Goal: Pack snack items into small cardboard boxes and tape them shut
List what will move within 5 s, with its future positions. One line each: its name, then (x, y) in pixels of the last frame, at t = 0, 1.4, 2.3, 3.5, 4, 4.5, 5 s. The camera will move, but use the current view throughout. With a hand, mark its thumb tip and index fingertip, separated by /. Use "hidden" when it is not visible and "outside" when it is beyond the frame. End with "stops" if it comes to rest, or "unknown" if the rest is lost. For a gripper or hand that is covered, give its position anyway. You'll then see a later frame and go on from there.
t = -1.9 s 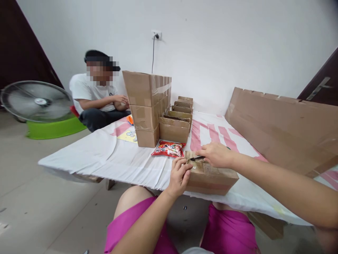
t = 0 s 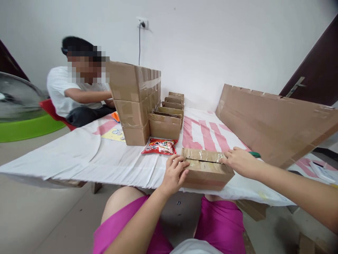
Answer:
green utility knife: (241, 157) (239, 169) hidden hidden hidden hidden hidden
right hand: (230, 161)/(225, 163) (234, 166)/(231, 165) (220, 161)/(220, 162) (221, 161)/(220, 163) (223, 161)/(221, 163) stops

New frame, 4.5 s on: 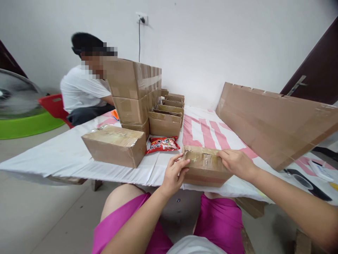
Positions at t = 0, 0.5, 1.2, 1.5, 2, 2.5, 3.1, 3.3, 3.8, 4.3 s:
right hand: (225, 157)/(220, 159) (224, 159)/(219, 160) (225, 158)/(221, 161) (226, 163)/(221, 162) (222, 161)/(222, 161) (228, 155)/(225, 155) (227, 157)/(225, 159) (234, 151)/(233, 150) (259, 174)/(253, 172) (260, 188)/(256, 188)

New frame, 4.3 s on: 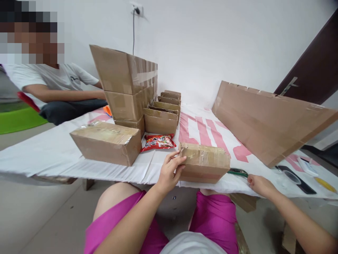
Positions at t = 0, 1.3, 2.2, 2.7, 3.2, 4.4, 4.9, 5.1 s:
small cardboard box: (203, 163) (203, 164) (203, 164) (202, 167) (202, 166) (207, 170) (206, 165) (205, 163)
left hand: (181, 165)/(186, 159) (183, 178)/(187, 168) (184, 170)/(189, 164) (185, 171)/(186, 169) (185, 171)/(187, 167) (187, 177)/(188, 173) (189, 176)/(189, 166) (189, 174)/(188, 163)
right hand: (253, 183)/(249, 183) (254, 190)/(246, 187) (222, 159)/(219, 151) (216, 162)/(212, 160) (215, 160)/(212, 154) (221, 144)/(223, 141) (209, 170)/(203, 159) (210, 165)/(208, 166)

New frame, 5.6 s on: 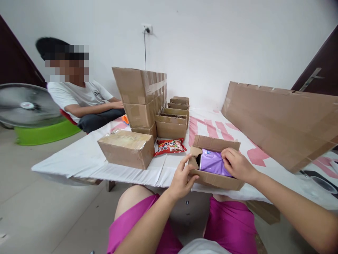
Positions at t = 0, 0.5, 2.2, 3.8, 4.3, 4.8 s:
small cardboard box: (215, 166) (192, 154) (193, 155) hidden (177, 145) (177, 145)
purple tissue pack: (215, 162) (250, 149) (232, 158) (207, 153) (206, 154) (205, 155)
left hand: (196, 175)/(195, 170) (177, 161)/(175, 158) (177, 163)/(177, 155) unknown
right hand: (225, 159)/(222, 161) (256, 150)/(254, 150) (229, 158)/(224, 156) (210, 152)/(205, 149) (210, 153)/(205, 151) (209, 154)/(204, 152)

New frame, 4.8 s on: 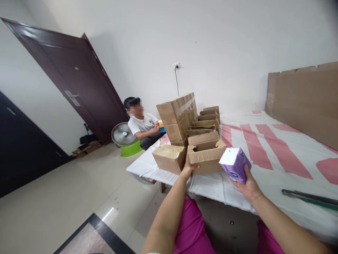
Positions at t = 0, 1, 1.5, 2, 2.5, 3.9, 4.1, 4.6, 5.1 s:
small cardboard box: (205, 154) (204, 151) (201, 144) (202, 140) (203, 136) stops
small taped cardboard box: (170, 159) (170, 159) (170, 159) (170, 159) (170, 159) (170, 159) (170, 159) (183, 163) (227, 174)
purple tissue pack: (235, 164) (233, 164) (230, 166) (228, 168) (226, 170) (196, 149) stops
left hand: (200, 167)/(192, 150) (203, 165)/(203, 171) (206, 156)/(201, 158) unknown
right hand: (243, 164)/(237, 162) (244, 164)/(237, 163) (241, 164)/(233, 164) (238, 165)/(231, 165) (235, 166)/(228, 164) (227, 172)/(226, 171) stops

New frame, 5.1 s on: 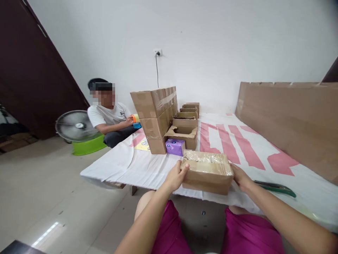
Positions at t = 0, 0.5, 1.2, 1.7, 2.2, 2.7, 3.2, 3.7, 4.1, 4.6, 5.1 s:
small taped cardboard box: (206, 172) (208, 171) (205, 173) (206, 174) (206, 173) (206, 174) (206, 172) (215, 173) (206, 174) (208, 174) (209, 172)
green utility knife: (273, 187) (267, 189) (227, 152) (199, 157) (216, 162) (236, 160) (250, 166) (246, 186) stops
left hand: (187, 163)/(185, 167) (189, 162)/(187, 152) (188, 167)/(189, 151) (188, 168)/(189, 152) (191, 169)/(191, 153) (192, 168)/(191, 153) (192, 169)/(191, 152) (192, 169)/(190, 153) (191, 169)/(190, 153) (192, 169)/(189, 153) (193, 172)/(188, 149)

